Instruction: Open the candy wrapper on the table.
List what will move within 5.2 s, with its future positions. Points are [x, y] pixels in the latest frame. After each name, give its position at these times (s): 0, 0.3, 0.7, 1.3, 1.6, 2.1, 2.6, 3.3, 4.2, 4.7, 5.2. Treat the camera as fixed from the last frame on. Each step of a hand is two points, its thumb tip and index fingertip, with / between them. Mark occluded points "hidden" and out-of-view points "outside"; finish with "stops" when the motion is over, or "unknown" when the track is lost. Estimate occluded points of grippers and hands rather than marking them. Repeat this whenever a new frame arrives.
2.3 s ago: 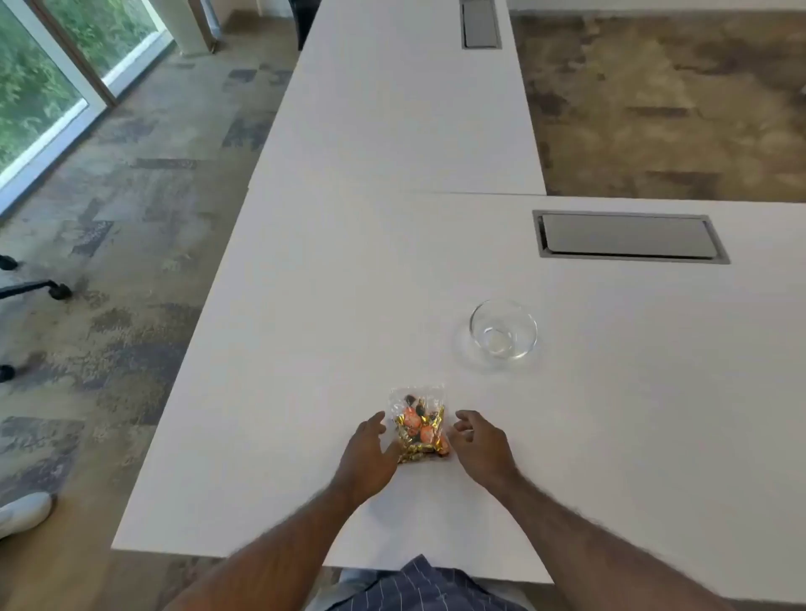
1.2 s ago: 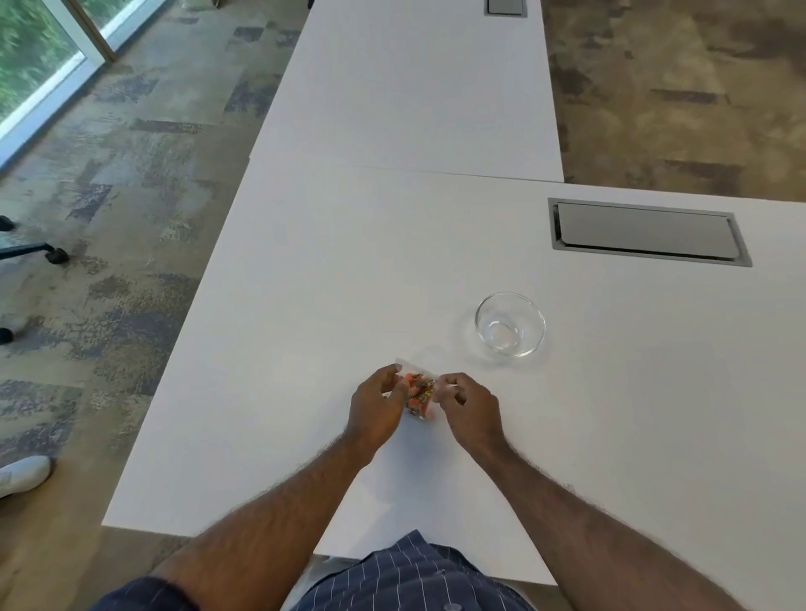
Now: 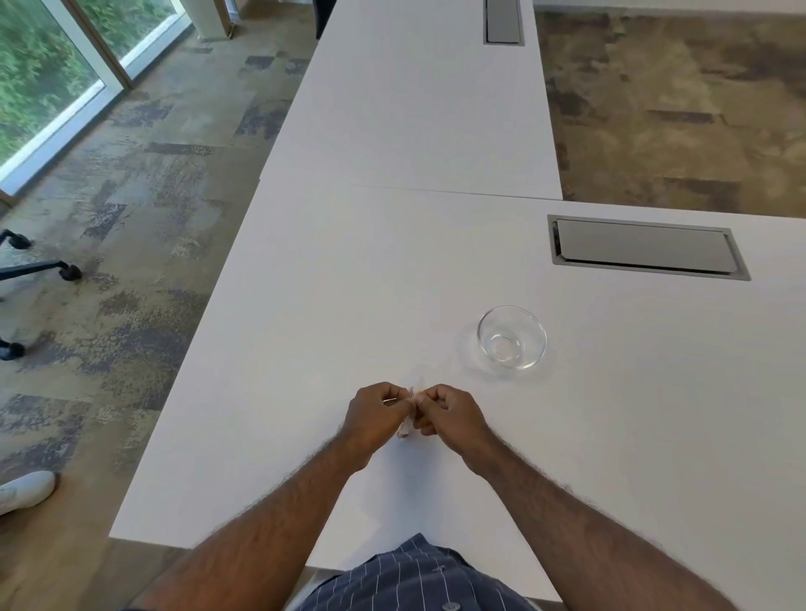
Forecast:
left hand: [412, 402]/[411, 402] [421, 408]/[411, 408] [418, 412]/[411, 415] [400, 403]/[403, 414] [414, 413]/[407, 420] [400, 413]/[405, 419] [407, 404]/[408, 414] [407, 401]/[400, 402] [400, 402]/[406, 413] [387, 400]/[393, 396] [414, 388]/[411, 387]
right hand: [419, 396]/[414, 408] [415, 394]/[414, 409] [415, 399]/[415, 411] [425, 404]/[427, 410] [424, 411]/[429, 409] [424, 408]/[426, 405] [416, 413]/[422, 410] [426, 403]/[410, 400] [422, 406]/[415, 404] [442, 393]/[432, 394] [459, 392]/[462, 356]

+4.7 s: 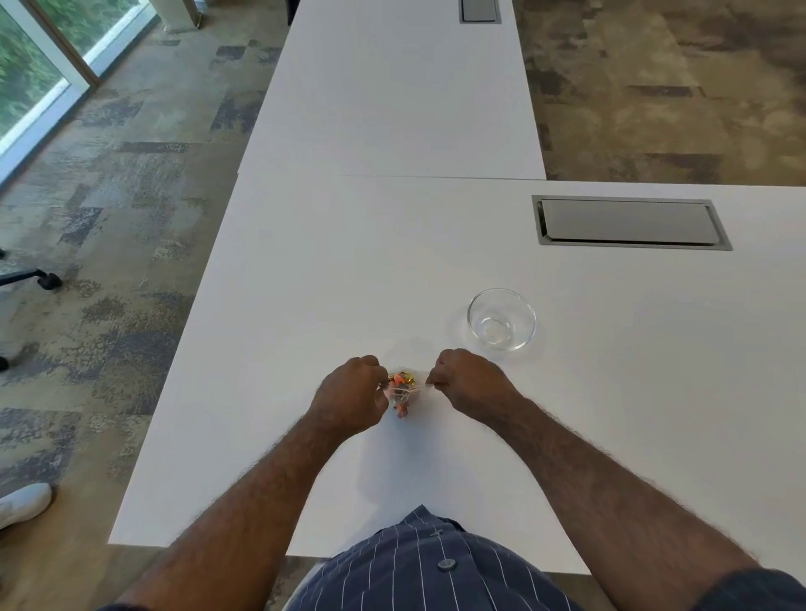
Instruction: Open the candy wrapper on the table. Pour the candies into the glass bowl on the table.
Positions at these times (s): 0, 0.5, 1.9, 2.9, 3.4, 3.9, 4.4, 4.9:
clear plastic candy bag: [404, 388] [412, 390] [532, 318] [512, 311] [519, 289] [530, 292] [485, 314] [448, 383]
orange and gold wrapped candies: [403, 389] [412, 395] [535, 328] [501, 320] stops
left hand: [380, 389]/[386, 385] [406, 376]/[404, 375] [474, 325]/[459, 304] [478, 337]/[472, 316] [481, 335]/[474, 320] [471, 334]/[452, 315] [452, 301]/[459, 317] [414, 360]/[419, 362]
right hand: [434, 378]/[425, 380] [452, 377]/[453, 341] [551, 320]/[545, 321] [514, 307]/[519, 310] [535, 268]/[541, 280] [552, 283]/[551, 288] [508, 337]/[512, 330] [462, 411]/[463, 405]

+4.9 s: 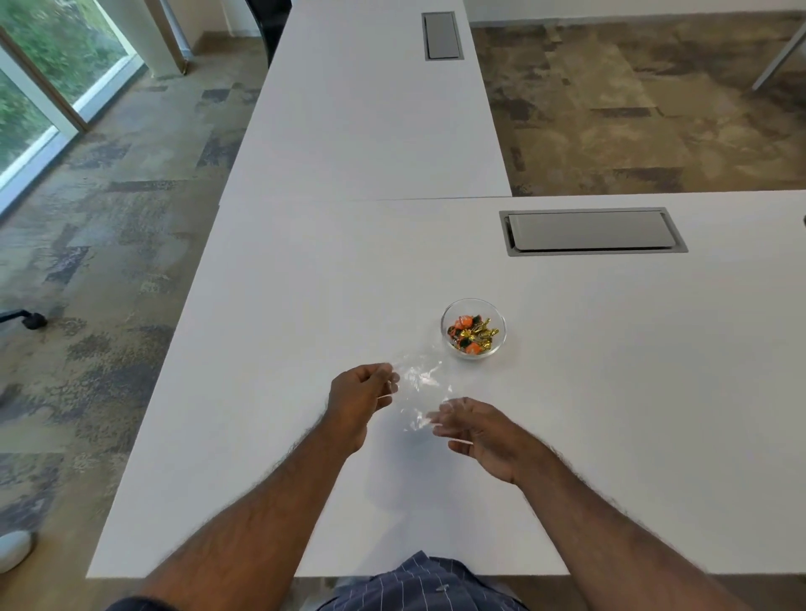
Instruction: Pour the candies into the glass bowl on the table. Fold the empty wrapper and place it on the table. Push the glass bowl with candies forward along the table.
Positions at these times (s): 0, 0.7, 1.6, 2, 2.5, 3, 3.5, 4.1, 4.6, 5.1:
clear plastic candy bag: [422, 391] [417, 434] [404, 453] [398, 451] [403, 457] [403, 457] [403, 457] hidden hidden hidden
orange and gold wrapped candies: [472, 335] [472, 335] [472, 335] [472, 335] [472, 335] [472, 335] [473, 330] [505, 311] [600, 295] [640, 291]
small glass bowl: [474, 329] [474, 329] [474, 329] [474, 329] [474, 329] [474, 329] [473, 330] [502, 311] [597, 291] [636, 290]
left hand: [388, 370]/[393, 372] [397, 409]/[402, 411] [377, 428]/[382, 430] [378, 418]/[375, 414] [407, 354]/[403, 346] [433, 318]/[432, 319] [439, 303]/[460, 302] [470, 286]/[493, 284] [567, 267]/[579, 272] [609, 265]/[623, 271]
right hand: [435, 416]/[437, 410] [417, 405]/[419, 410] [413, 422]/[416, 427] [403, 420]/[422, 410] [493, 356]/[504, 352] [514, 317]/[504, 315] [511, 315]/[487, 309] [526, 294]/[511, 289] [619, 274]/[606, 273] [656, 274]/[647, 273]

